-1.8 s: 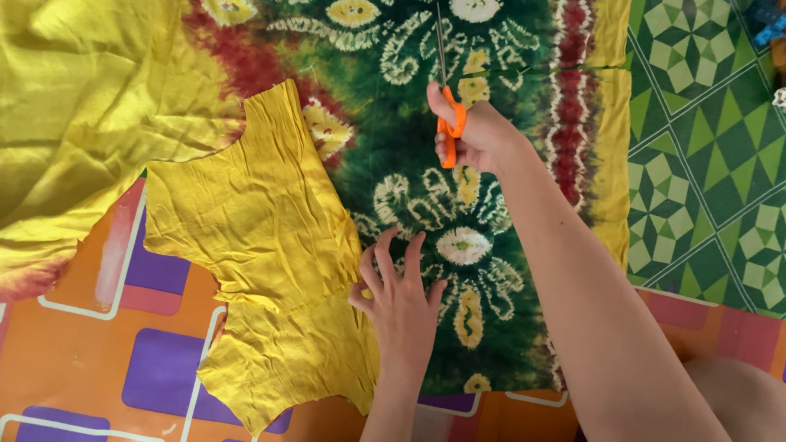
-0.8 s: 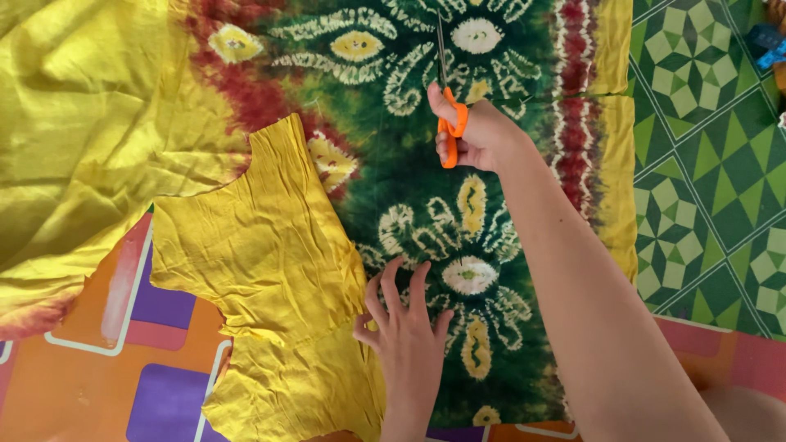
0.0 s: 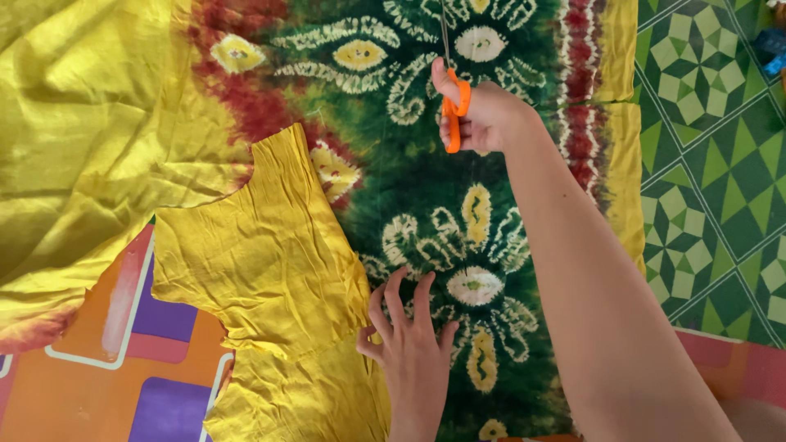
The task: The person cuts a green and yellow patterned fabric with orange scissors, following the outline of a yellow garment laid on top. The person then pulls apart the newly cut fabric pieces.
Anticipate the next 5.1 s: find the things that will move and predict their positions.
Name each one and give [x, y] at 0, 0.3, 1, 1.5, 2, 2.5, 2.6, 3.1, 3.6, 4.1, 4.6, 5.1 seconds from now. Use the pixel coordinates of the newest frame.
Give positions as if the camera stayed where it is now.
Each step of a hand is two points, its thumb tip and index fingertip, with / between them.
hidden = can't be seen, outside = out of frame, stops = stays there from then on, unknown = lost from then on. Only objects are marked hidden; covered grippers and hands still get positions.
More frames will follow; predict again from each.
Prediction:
orange-handled scissors: [451, 83] [450, 78] [447, 60] [450, 55] [489, 169] [615, 345] [619, 346] [612, 379] [598, 378] [597, 382] stops
left hand: [454, 327]/[427, 277] [454, 325]/[427, 275] [454, 328]/[427, 276] [455, 328]/[427, 277] [453, 328]/[426, 277] [418, 319]/[410, 295] [416, 333]/[411, 312] [451, 424]/[462, 403] outside/[426, 429] outside/[425, 430] outside/[422, 428] outside/[419, 428]
right hand: [433, 64]/[447, 108] [430, 60]/[447, 105] [426, 38]/[444, 86] [426, 41]/[446, 81] [494, 155]/[494, 213] [607, 346]/[601, 362] [608, 352]/[603, 364] [597, 391]/[601, 385] [586, 397]/[594, 385] [584, 400]/[591, 390] stops

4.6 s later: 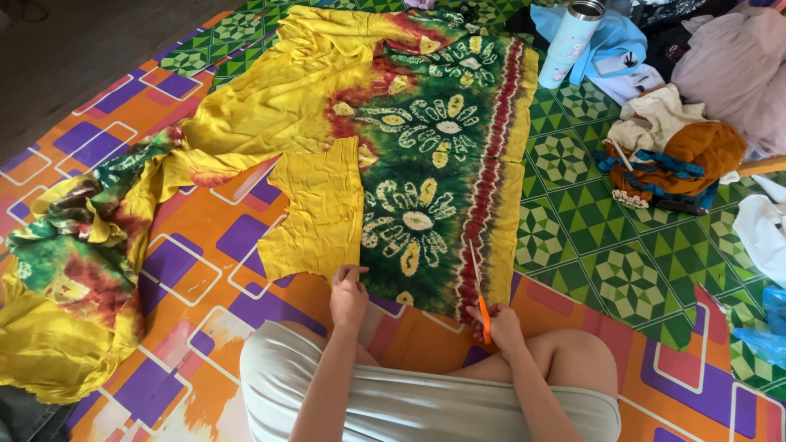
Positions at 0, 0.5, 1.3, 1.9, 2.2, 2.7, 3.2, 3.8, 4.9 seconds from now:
orange-handled scissors: [481, 302] [481, 302] [482, 303] [481, 303] [481, 303] [480, 303] [482, 301] [559, 262] [670, 232]
left hand: [359, 285]/[366, 269] [356, 285]/[364, 271] [355, 285]/[364, 273] [354, 286]/[363, 275] [354, 285]/[363, 276] [354, 285]/[364, 275] [360, 283]/[369, 269] [394, 226]/[394, 206] [487, 56]/[493, 53]
right hand: [469, 308]/[481, 315] [469, 309]/[480, 316] [469, 309]/[481, 316] [468, 310]/[481, 317] [468, 311]/[481, 316] [467, 311]/[481, 318] [471, 308]/[484, 314] [544, 271]/[554, 278] [661, 251]/[688, 254]

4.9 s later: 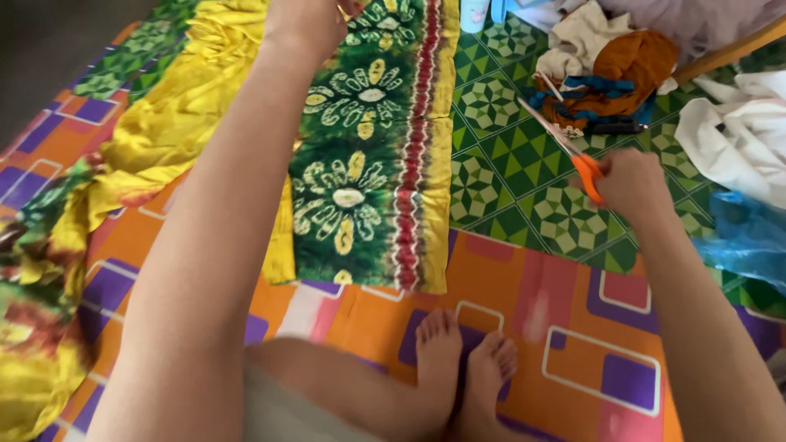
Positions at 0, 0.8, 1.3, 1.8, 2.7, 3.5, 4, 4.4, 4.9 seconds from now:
orange-handled scissors: [580, 161] [570, 102] [552, 26] [467, 71] [420, 113] [435, 126] [413, 125] [376, 99] [360, 99]
left hand: [339, 13]/[346, 9] [373, 20]/[380, 22] [314, 58]/[310, 65] [272, 98]/[265, 89] [305, 117]/[290, 105] [283, 133]/[269, 122] [305, 134]/[285, 120] [329, 122]/[306, 114] [339, 114]/[318, 107]
right hand: [573, 183]/[602, 180] [561, 111]/[577, 122] [533, 36]/[542, 57] [457, 74]/[472, 96] [415, 108]/[420, 130] [431, 115]/[437, 153] [408, 119]/[411, 145] [377, 89]/[376, 115] [364, 88]/[361, 114]

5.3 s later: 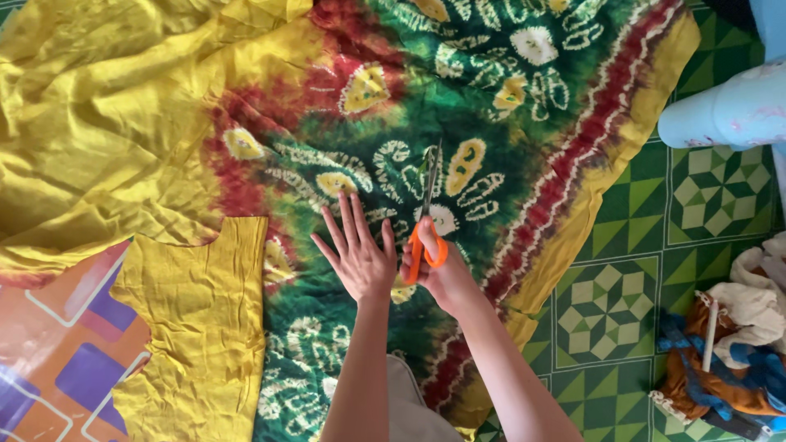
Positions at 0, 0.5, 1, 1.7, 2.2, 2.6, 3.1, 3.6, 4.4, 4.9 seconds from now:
orange-handled scissors: [424, 225] [415, 198] [419, 191] [423, 179] [433, 163] [436, 156] [441, 147] [449, 135] [454, 125] [457, 124]
right hand: [430, 221]/[412, 247] [416, 190]/[399, 219] [418, 188]/[401, 215] [424, 172]/[406, 201] [434, 158]/[415, 190] [435, 151]/[419, 182] [438, 140]/[424, 172] [445, 125]/[432, 159] [450, 114]/[439, 150] [449, 113]/[444, 148]

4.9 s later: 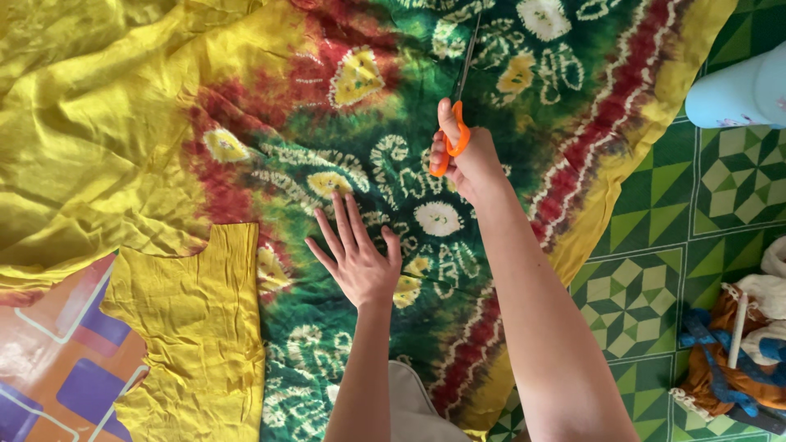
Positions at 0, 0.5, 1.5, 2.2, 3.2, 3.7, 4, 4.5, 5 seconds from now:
orange-handled scissors: [457, 112] [468, 110] [544, 191] [521, 204] [471, 107] [466, 108] [461, 113] [548, 95] outside
left hand: [383, 229]/[345, 195] [383, 228]/[345, 195] [382, 225]/[344, 192] [381, 224]/[343, 192] [384, 226]/[345, 194] [381, 222]/[342, 190] [384, 226]/[341, 192] [393, 219]/[346, 194] [405, 354]/[374, 363]
right hand: [447, 100]/[443, 139] [469, 91]/[457, 136] [528, 217]/[536, 211] [506, 229]/[518, 225] [457, 132]/[490, 114] [451, 134]/[485, 113] [448, 136]/[483, 111] [534, 115]/[553, 122] outside

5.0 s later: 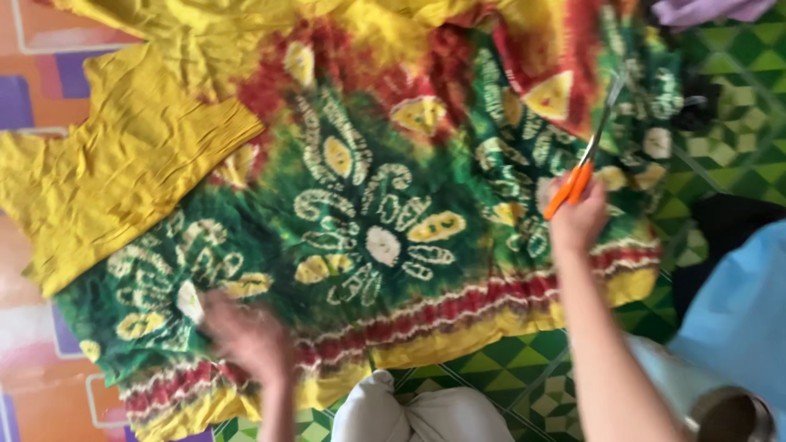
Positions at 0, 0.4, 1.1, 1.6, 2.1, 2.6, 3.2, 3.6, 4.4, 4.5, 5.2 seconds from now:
orange-handled scissors: [583, 168] [591, 150] [600, 148] [536, 245] [538, 247] [542, 234] [540, 225] [535, 220] [547, 217] stops
green and yellow patterned fabric: [339, 157] [339, 157] [339, 157] [339, 157] [358, 173] [358, 177] stops
left hand: [262, 311]/[234, 296] [141, 372]/[105, 375] [134, 385]/[94, 387] [484, 260]/[487, 217] [502, 267]/[506, 229] [513, 271]/[516, 236] [516, 280]/[521, 251] [499, 255]/[507, 240] [508, 209]/[516, 168] [509, 208]/[512, 172] [515, 202]/[513, 174]
right hand: [555, 181]/[573, 182] [587, 177]/[603, 175] [581, 175]/[609, 173] [526, 257]/[528, 272] [531, 249]/[535, 277] [543, 236]/[542, 266] [540, 227]/[533, 256] [535, 222]/[529, 246] [546, 220]/[543, 246] stops

